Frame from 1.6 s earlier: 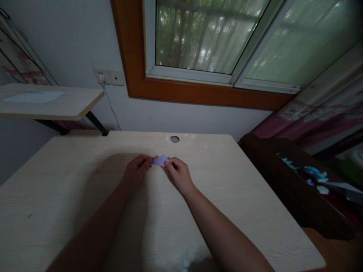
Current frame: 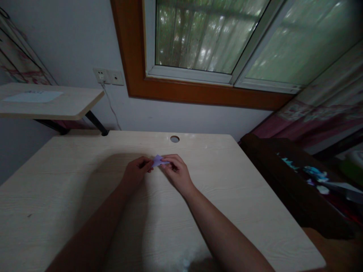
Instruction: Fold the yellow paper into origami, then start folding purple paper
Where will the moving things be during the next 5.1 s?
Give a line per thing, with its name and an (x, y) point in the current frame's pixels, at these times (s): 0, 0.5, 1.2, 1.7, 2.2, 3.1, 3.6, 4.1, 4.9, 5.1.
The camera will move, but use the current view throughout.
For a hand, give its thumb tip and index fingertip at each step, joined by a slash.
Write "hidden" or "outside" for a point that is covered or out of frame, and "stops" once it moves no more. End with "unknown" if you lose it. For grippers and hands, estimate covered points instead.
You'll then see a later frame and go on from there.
purple origami paper: (158, 161) (156, 165) (155, 165) (153, 163) (155, 162) (158, 160) (158, 161) (159, 164) (159, 167) (159, 169)
left hand: (153, 162)/(152, 165) (153, 162)/(153, 168) (150, 160)/(150, 163) (148, 159)/(148, 160) (150, 159)/(149, 160) (149, 165)/(152, 162) (155, 168)/(155, 165) (157, 170)/(151, 169) (155, 167)/(153, 166) (155, 166)/(152, 164)
right hand: (163, 166)/(161, 161) (161, 168)/(159, 167) (163, 170)/(159, 167) (160, 174)/(154, 169) (166, 168)/(159, 164) (163, 166)/(161, 164) (162, 167)/(160, 163) (163, 166)/(163, 168) (159, 170)/(162, 170) (158, 171)/(162, 171)

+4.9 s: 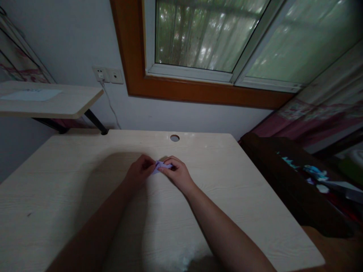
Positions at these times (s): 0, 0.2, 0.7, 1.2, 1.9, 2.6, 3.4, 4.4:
right hand: (159, 169)/(163, 169) (158, 170)/(162, 170) (161, 168)/(160, 161) (161, 168)/(158, 163) (162, 167)/(159, 163) (161, 168)/(161, 157) stops

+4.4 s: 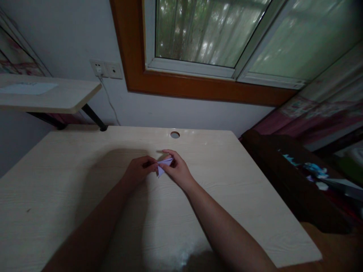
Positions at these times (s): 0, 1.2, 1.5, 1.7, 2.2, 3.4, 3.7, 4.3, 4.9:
right hand: (161, 165)/(163, 152) (161, 166)/(162, 153) (161, 166)/(162, 153) (161, 165)/(163, 151) (162, 165)/(164, 151) (168, 158)/(173, 147) (174, 153)/(179, 146) (171, 155)/(175, 147) (163, 162)/(167, 151)

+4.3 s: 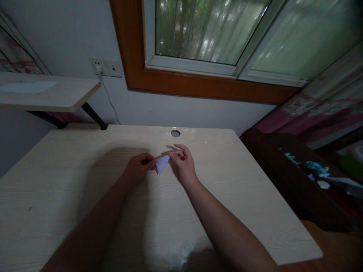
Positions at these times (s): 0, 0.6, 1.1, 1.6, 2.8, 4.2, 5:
purple origami paper: (162, 163) (161, 159) (161, 159) (158, 156) (157, 155) (157, 154) (163, 159)
left hand: (156, 162)/(155, 164) (155, 159)/(154, 161) (155, 158)/(153, 160) (152, 155)/(151, 158) (151, 155)/(150, 157) (151, 155)/(150, 157) (157, 162)/(156, 159)
right hand: (171, 154)/(176, 146) (163, 161)/(167, 149) (163, 161)/(168, 148) (164, 160)/(170, 148) (159, 166)/(166, 150) (161, 161)/(165, 151) (163, 161)/(161, 161)

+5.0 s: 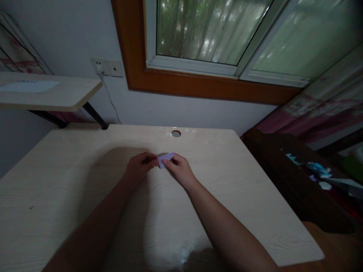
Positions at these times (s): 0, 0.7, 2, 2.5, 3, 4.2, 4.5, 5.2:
left hand: (157, 162)/(157, 159) (159, 164)/(159, 157) (158, 162)/(161, 158) (159, 162)/(161, 158) (160, 164)/(162, 158) (160, 164)/(157, 166) stops
right hand: (163, 161)/(162, 161) (162, 162)/(162, 163) (165, 159)/(164, 161) (164, 161)/(162, 161) (165, 162)/(162, 160) (164, 161)/(162, 163) (170, 155)/(169, 157) (169, 156)/(169, 158)

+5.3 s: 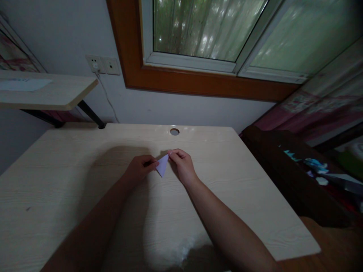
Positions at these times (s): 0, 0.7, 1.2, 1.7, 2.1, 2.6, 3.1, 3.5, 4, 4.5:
purple origami paper: (162, 165) (161, 163) (161, 165) (161, 164) (160, 162) (156, 165) (149, 156) (146, 154) (155, 157) (159, 161)
left hand: (158, 164)/(156, 167) (157, 161)/(156, 164) (159, 163)/(157, 166) (158, 163)/(156, 165) (157, 160)/(156, 162) (156, 159)/(154, 160) (145, 150)/(145, 152) (142, 148)/(141, 150) (149, 154)/(148, 156) (155, 159)/(154, 160)
right hand: (169, 153)/(168, 155) (164, 156)/(163, 158) (164, 157)/(163, 158) (169, 153)/(167, 155) (162, 159)/(161, 160) (160, 162)/(159, 164) (160, 162)/(159, 164) (162, 158)/(161, 160) (165, 155)/(164, 157) (165, 156)/(163, 158)

